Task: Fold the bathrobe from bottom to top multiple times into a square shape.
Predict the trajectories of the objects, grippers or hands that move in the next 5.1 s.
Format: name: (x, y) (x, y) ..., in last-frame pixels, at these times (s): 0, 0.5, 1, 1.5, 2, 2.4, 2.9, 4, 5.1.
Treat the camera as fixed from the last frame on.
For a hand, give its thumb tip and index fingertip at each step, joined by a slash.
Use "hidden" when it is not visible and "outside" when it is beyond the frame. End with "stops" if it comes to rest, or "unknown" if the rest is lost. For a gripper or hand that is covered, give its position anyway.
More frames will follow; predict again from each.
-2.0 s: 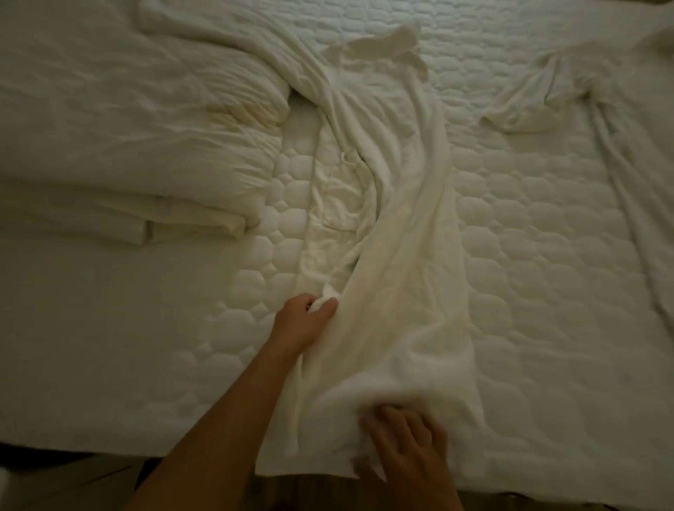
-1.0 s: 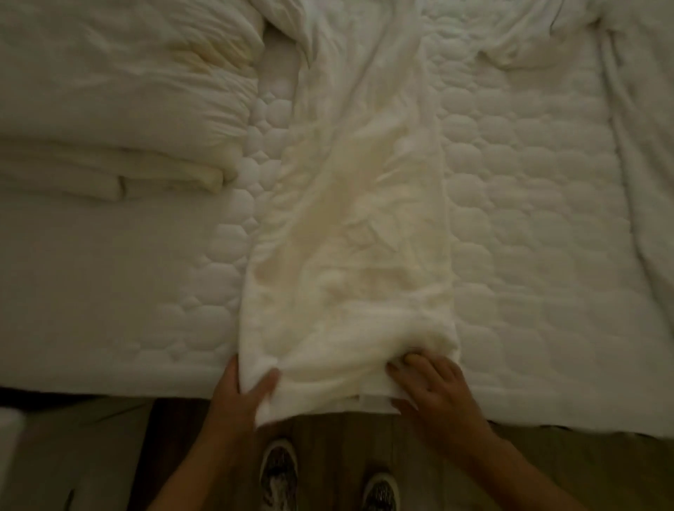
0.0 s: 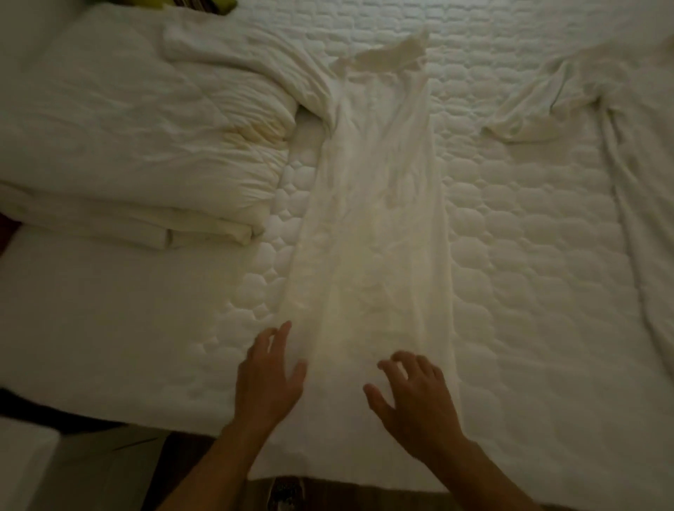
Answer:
white bathrobe: (371, 232) (361, 201) (369, 161) (366, 158) (372, 144) (363, 133) (363, 99) (357, 89) (339, 75)
left hand: (301, 361)/(284, 323) (327, 169)/(317, 170) (343, 113)/(334, 130) (329, 112)/(316, 123) (364, 129)/(357, 108) (357, 100)/(357, 81) (301, 52)/(288, 47) (301, 46)/(290, 48) (166, 28)/(140, 35)
right hand: (367, 383)/(381, 372) (369, 234)/(384, 213) (380, 223)/(392, 205) (372, 225)/(386, 200) (377, 200)/(384, 192) (371, 100)/(383, 83) (371, 111)/(382, 94) (371, 111)/(383, 95) (371, 113)/(385, 102)

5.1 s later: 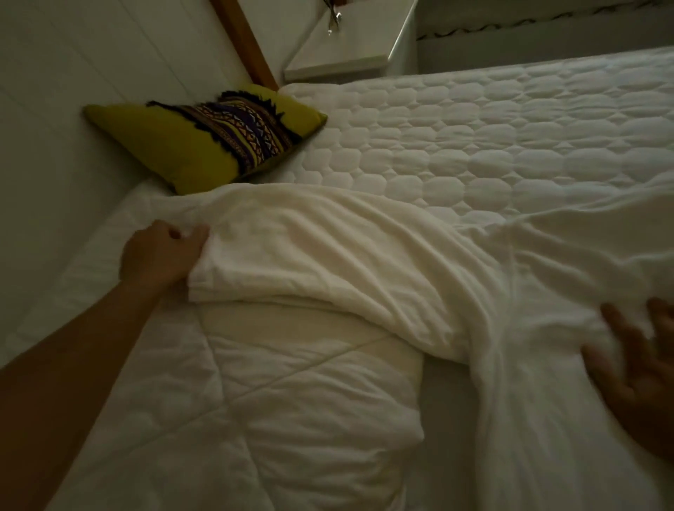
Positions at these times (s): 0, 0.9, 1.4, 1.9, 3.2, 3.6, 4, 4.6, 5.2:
white bathrobe: (558, 390) (573, 377) (570, 422) (586, 471) outside hidden hidden outside outside
left hand: (204, 227)/(170, 238) (267, 286)/(267, 277) (563, 302)/(544, 250) (573, 308)/(553, 265) unknown
right hand: (586, 353)/(610, 312) (429, 276)/(436, 237) (575, 289)/(603, 242) (591, 293)/(639, 253) unknown

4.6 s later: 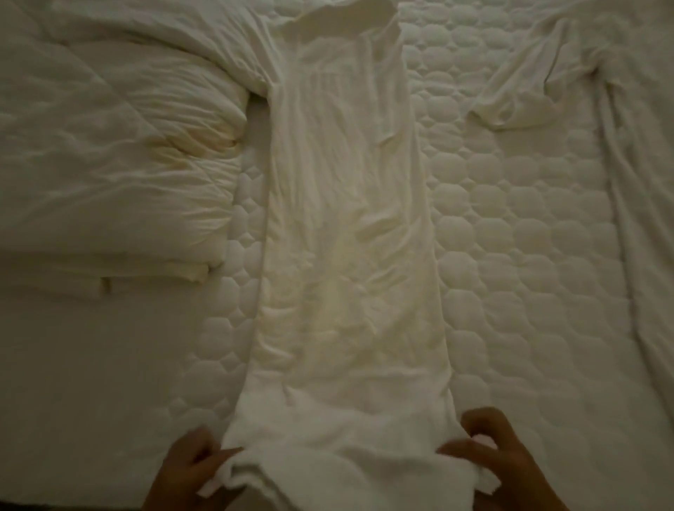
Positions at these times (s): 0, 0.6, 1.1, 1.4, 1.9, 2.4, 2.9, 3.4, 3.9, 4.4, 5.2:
white bathrobe: (348, 227) (342, 188) (340, 171) (341, 167) (328, 122) (287, 51) (297, 38) (344, 100) (340, 127) (341, 152) (345, 170)
left hand: (269, 481)/(229, 448) (278, 214)/(273, 222) (278, 189)/(256, 183) (326, 227)/(313, 195) (268, 89)/(240, 69) outside/(100, 20) outside (321, 57)/(319, 38) (323, 66)/(318, 41) (314, 77)/(302, 58) (276, 265)/(271, 230)
right hand: (442, 478)/(433, 446) (397, 219)/(406, 214) (409, 175)/(438, 165) (370, 214)/(392, 183) (300, 141)/(318, 108) (126, 29)/outside outside (376, 4)/(383, 7) (345, 60)/(361, 29) (379, 92)/(399, 62) (416, 265)/(435, 222)

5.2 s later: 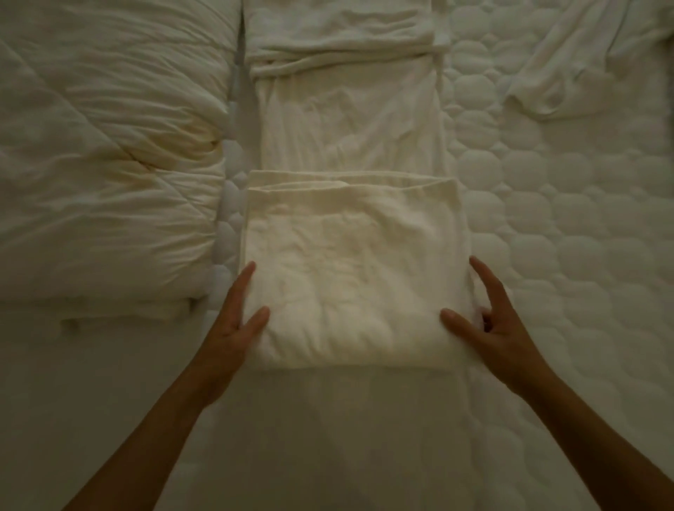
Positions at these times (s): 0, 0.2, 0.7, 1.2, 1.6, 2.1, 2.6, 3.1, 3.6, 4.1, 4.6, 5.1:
white bathrobe: (353, 179) (353, 176) (369, 52) (356, 39) (351, 86) (344, 80) (334, 90) (351, 75) (349, 62) (343, 64) (338, 62) (326, 26)
left hand: (269, 307)/(261, 264) (250, 278)/(273, 261) outside outside outside outside outside outside (302, 47)/(251, 40) (266, 64)/(261, 56) (279, 120)/(258, 101) (331, 309)/(311, 274)
right hand: (442, 313)/(468, 257) (479, 275)/(464, 261) (510, 13)/(500, 3) outside outside outside outside outside (414, 31)/(444, 43) (391, 60)/(407, 81) (390, 123)/(412, 119) (380, 333)/(402, 299)

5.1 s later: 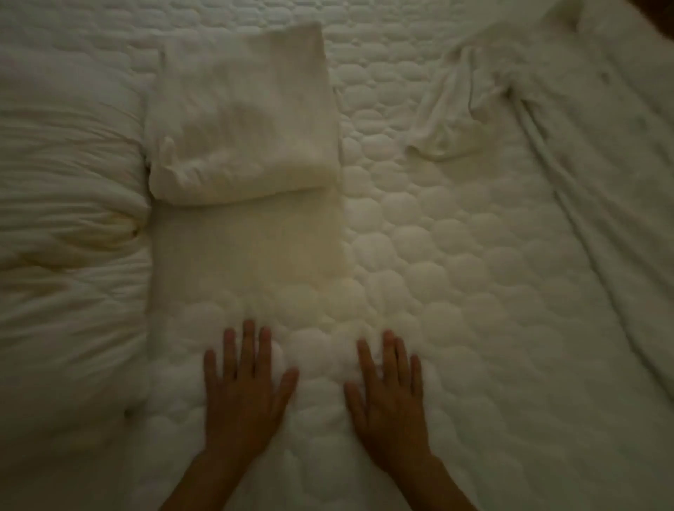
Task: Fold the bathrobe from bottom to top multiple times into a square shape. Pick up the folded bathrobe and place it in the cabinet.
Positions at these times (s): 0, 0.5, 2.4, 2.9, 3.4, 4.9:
white bathrobe: (611, 158) (611, 158) outside outside (654, 171) (651, 139)
left hand: (294, 374)/(265, 342) outside/(554, 469) outside unknown
right hand: (351, 386)/(364, 344) outside/(664, 456) outside unknown

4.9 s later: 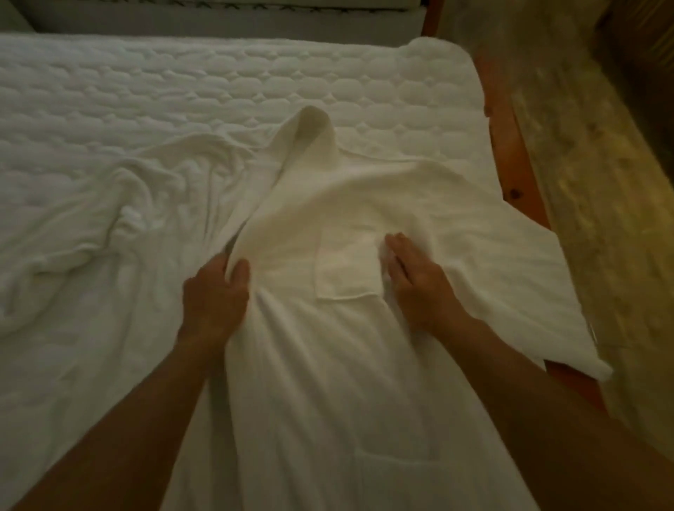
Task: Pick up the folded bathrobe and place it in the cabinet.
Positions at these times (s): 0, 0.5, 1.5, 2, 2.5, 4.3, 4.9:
white bathrobe: (305, 390) (286, 404) (256, 501) outside outside (233, 468) (242, 417)
left hand: (245, 257)/(238, 266) (309, 443)/(276, 424) outside outside outside unknown
right hand: (390, 258)/(386, 234) (389, 265)/(390, 245) outside/(467, 491) outside outside unknown

